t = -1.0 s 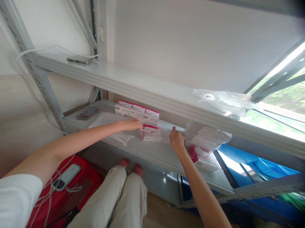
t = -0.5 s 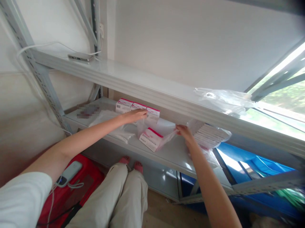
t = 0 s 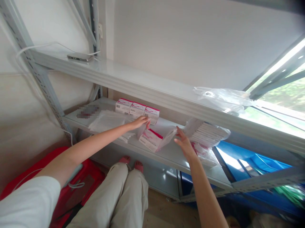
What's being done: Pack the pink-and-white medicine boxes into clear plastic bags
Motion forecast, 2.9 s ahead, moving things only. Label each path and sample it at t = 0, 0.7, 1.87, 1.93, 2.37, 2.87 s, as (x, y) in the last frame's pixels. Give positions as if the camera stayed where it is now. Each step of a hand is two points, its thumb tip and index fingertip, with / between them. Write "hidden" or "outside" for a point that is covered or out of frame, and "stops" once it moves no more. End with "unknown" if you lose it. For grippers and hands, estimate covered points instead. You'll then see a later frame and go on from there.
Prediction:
clear plastic bag: (163, 137) (156, 137) (156, 136) (156, 137) (151, 139) (152, 137)
left hand: (152, 118)/(148, 125) (162, 128)/(162, 131) (159, 140)/(161, 127) (158, 140)/(159, 129) (152, 131)/(152, 134) (152, 132)/(153, 133)
right hand: (173, 138)/(175, 127) (162, 127)/(160, 129) (162, 127)/(158, 133) (162, 128)/(158, 133) (155, 134)/(152, 135) (155, 132)/(155, 132)

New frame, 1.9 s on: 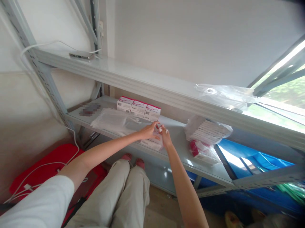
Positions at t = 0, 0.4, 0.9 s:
left hand: (159, 137)/(161, 126) (153, 128)/(153, 131) (153, 130)/(154, 130)
right hand: (163, 125)/(159, 131) (156, 132)/(153, 133) (156, 129)/(156, 129)

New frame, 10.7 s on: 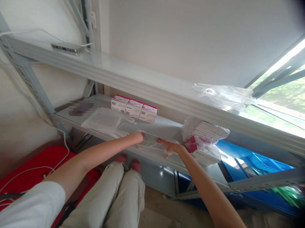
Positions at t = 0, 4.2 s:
pink-and-white medicine box: (149, 113) (156, 139)
left hand: (138, 147)/(146, 136) (154, 138)/(159, 127)
right hand: (167, 162)/(157, 140) (165, 141)/(162, 133)

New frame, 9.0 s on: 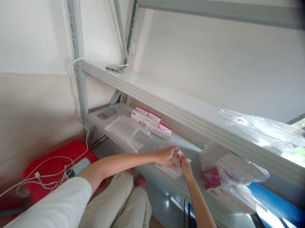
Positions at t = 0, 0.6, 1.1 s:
left hand: (176, 163)/(179, 151) (171, 155)/(173, 156) (174, 157)/(177, 150)

